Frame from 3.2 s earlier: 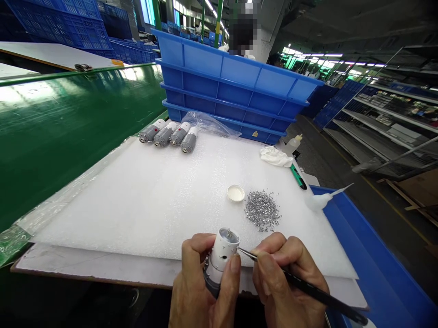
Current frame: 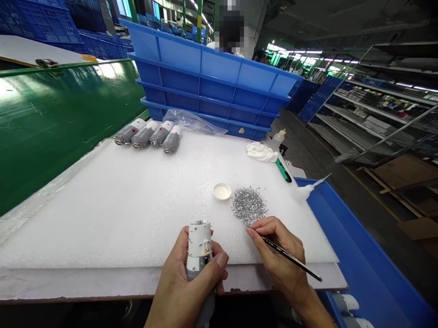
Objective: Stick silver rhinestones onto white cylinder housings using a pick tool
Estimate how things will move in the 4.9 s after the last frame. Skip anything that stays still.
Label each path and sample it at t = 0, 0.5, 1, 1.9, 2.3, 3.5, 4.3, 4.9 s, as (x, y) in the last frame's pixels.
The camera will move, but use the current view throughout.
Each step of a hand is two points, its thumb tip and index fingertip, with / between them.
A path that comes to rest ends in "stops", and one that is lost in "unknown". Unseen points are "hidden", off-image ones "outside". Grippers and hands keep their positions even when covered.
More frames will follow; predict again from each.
white and gray cylinder housing: (199, 267) (199, 266) (208, 261) (200, 269) (201, 271) (199, 275) stops
black pick tool: (282, 251) (280, 248) (271, 279) (270, 287) (269, 288) (284, 274) (244, 190) (258, 191)
left hand: (229, 244)/(216, 240) (226, 244)/(215, 241) (231, 234)/(221, 237) (218, 238)/(213, 229) (222, 240)/(217, 228) (223, 240)/(218, 235) (210, 238)/(215, 258) (203, 241)/(216, 240)
right hand: (252, 231)/(257, 240) (251, 228)/(256, 236) (247, 253)/(250, 263) (238, 266)/(246, 280) (237, 269)/(244, 284) (237, 259)/(250, 273) (226, 192)/(234, 197) (228, 187)/(237, 196)

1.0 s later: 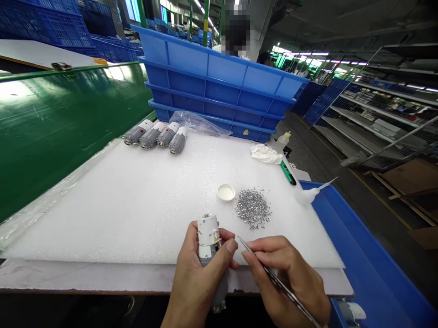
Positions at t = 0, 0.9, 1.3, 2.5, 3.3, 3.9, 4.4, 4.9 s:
white and gray cylinder housing: (212, 260) (204, 267) (206, 269) (203, 273) (203, 274) (202, 276) (206, 279) (210, 275)
black pick tool: (275, 280) (275, 287) (274, 288) (289, 275) (248, 191) (262, 192) (294, 272) (277, 286)
left hand: (235, 234)/(225, 236) (223, 237)/(217, 229) (227, 240)/(221, 228) (228, 239)/(222, 234) (215, 237)/(220, 257) (208, 240)/(220, 240) (211, 245)/(219, 254) (214, 240)/(214, 247)
right hand: (251, 254)/(255, 263) (243, 266)/(251, 279) (241, 269)/(249, 282) (242, 259)/(255, 273) (230, 192)/(238, 198) (232, 188)/(241, 196) (244, 236)/(254, 257) (240, 249)/(248, 274)

